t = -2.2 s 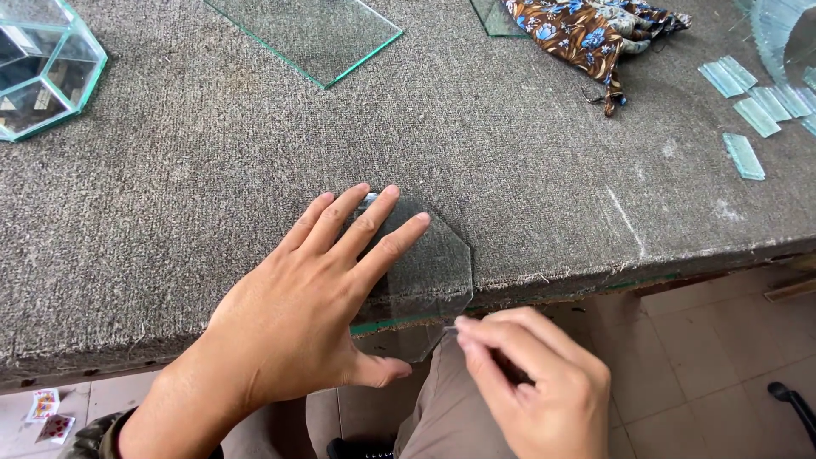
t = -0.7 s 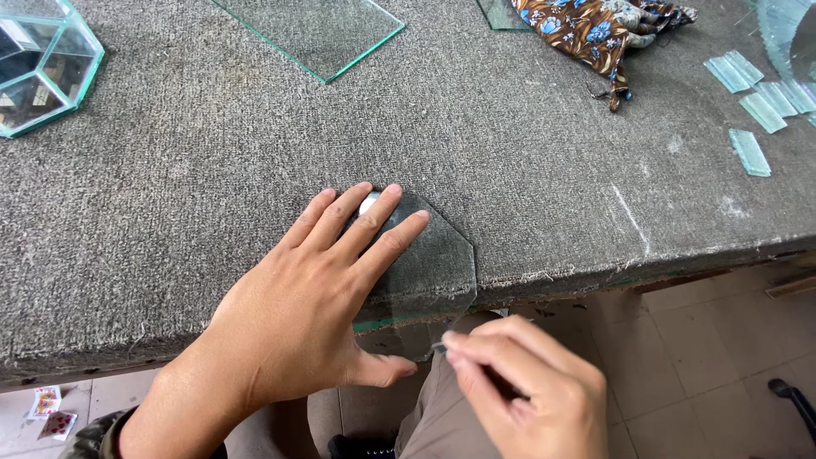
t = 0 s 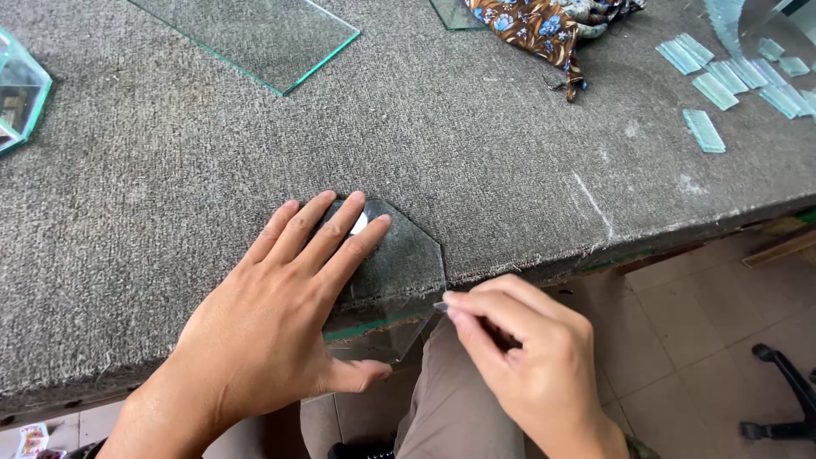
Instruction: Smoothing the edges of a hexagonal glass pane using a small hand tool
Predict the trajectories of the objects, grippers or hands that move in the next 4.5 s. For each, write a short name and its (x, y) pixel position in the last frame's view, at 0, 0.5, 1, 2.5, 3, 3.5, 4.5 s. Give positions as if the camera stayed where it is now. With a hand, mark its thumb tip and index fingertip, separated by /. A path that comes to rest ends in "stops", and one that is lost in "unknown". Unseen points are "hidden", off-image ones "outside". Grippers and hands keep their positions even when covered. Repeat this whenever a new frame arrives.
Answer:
clear octagonal glass pane: (365, 280) (362, 285) (357, 283) (356, 285) (358, 284) (359, 282) (333, 235)
thin metal utility blade: (469, 320) (478, 321) (516, 296) (491, 327) (508, 309) (489, 307) (466, 334)
left hand: (385, 379)/(387, 223) (379, 379)/(388, 221) (378, 380)/(393, 220) (373, 384)/(393, 225) (375, 380)/(391, 224) (377, 380)/(391, 223) (347, 290)/(303, 183)
right hand: (449, 312)/(441, 311) (455, 308)/(449, 304) (483, 293)/(485, 280) (458, 308)/(456, 307) (484, 298)/(481, 301) (464, 296)/(461, 302) (471, 317)/(460, 314)

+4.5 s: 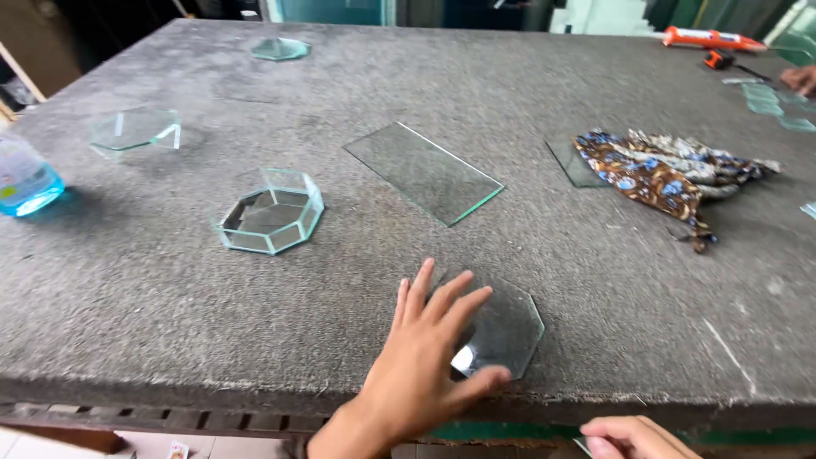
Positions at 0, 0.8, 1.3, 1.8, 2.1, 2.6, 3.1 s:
thin metal utility blade: (592, 450) (631, 324) (603, 293) stops
left hand: (498, 369)/(480, 285) (255, 192)/(271, 194) (215, 194)/(215, 196) (245, 201)/(245, 200) (242, 202)/(248, 200) (234, 200)/(242, 197) (232, 202)/(243, 198)
right hand: (596, 438)/(584, 432) (606, 319)/(602, 332) (341, 238)/(344, 242) (240, 208)/(239, 211) (236, 208)/(236, 211) (243, 204)/(245, 204) (229, 196)/(243, 141)

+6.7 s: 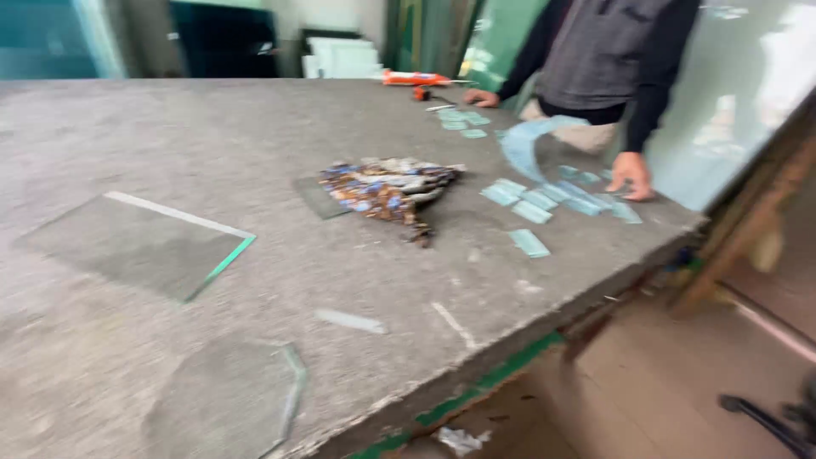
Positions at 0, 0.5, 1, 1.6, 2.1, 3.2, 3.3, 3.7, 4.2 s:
clear octagonal glass pane: (224, 403) (224, 403) (236, 427) outside outside (268, 439) stops
thin metal utility blade: (351, 321) (351, 321) (351, 333) (407, 431) outside (355, 429) stops

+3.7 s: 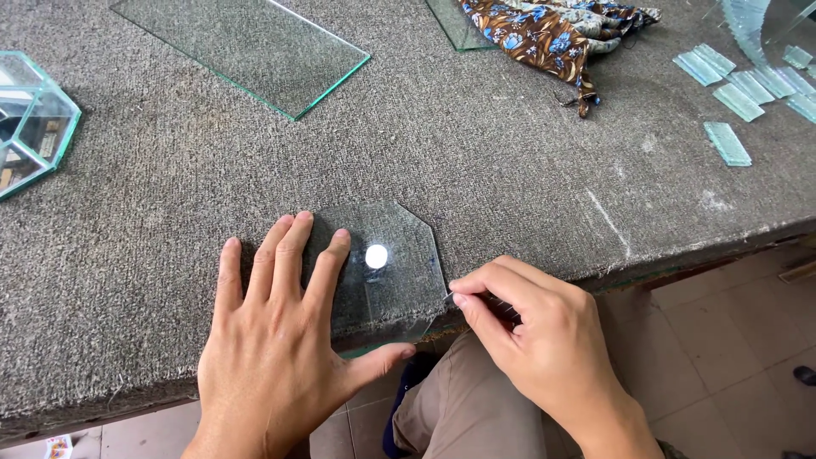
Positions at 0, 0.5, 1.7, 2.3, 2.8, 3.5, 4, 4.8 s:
thin metal utility blade: (482, 302) (483, 300) (464, 328) (469, 332) (448, 353) (453, 347) (465, 335) (441, 229)
left hand: (411, 349)/(342, 235) (411, 349)/(340, 235) (406, 352)/(338, 236) (406, 353)/(337, 238) (407, 355)/(337, 238) (407, 352)/(339, 238) (405, 352)/(340, 241) (434, 349)/(429, 271)
right hand: (462, 290)/(460, 297) (459, 295)/(457, 301) (443, 321)/(440, 326) (443, 328)/(440, 333) (436, 336)/(431, 340) (443, 328)/(440, 332) (448, 325)/(443, 328) (449, 248)/(434, 254)

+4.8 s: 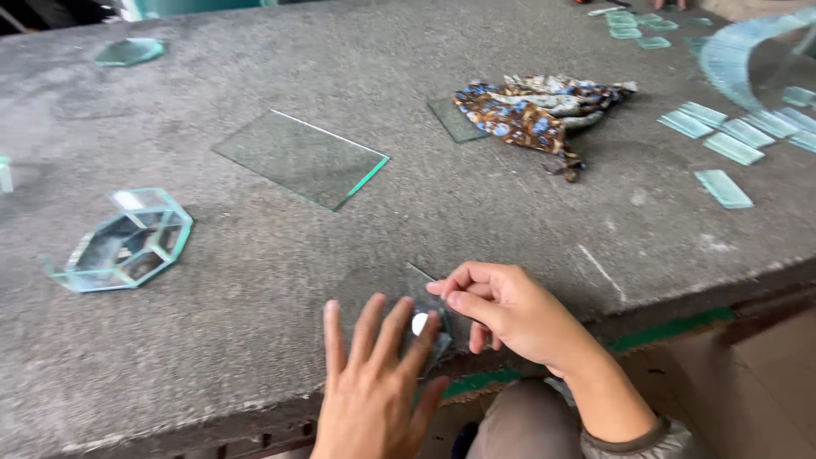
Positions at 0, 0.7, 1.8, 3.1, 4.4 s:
clear octagonal glass pane: (388, 319) (396, 319) (378, 323) (379, 349) (381, 345)
thin metal utility blade: (441, 283) hidden (492, 291) (465, 394) (449, 407)
left hand: (444, 386)/(432, 317) (430, 347)/(439, 318) (382, 380)/(377, 287) (402, 434)/(355, 333) (405, 433)/(355, 331)
right hand: (446, 298)/(437, 303) (496, 299)/(455, 276) (476, 271)/(475, 269) (456, 385)/(447, 370) (441, 385)/(434, 376)

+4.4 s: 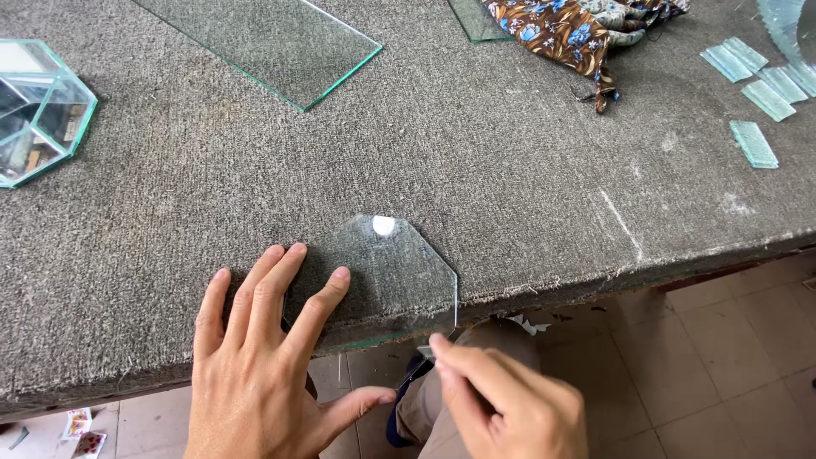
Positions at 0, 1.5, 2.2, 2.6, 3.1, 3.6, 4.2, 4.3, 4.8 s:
thin metal utility blade: (459, 375) (450, 390) (449, 394) (447, 395) (437, 398) (474, 377) (453, 380) (443, 398) (457, 376)
left hand: (398, 395)/(344, 273) (400, 394)/(344, 275) (399, 397)/(344, 276) (384, 394)/(341, 277) stops
right hand: (449, 348)/(443, 337) (449, 365)/(436, 356) (449, 370)/(437, 363) (441, 379)/(424, 373) (436, 377)/(424, 371) (460, 371)/(461, 334) (433, 377)/(428, 368) stops

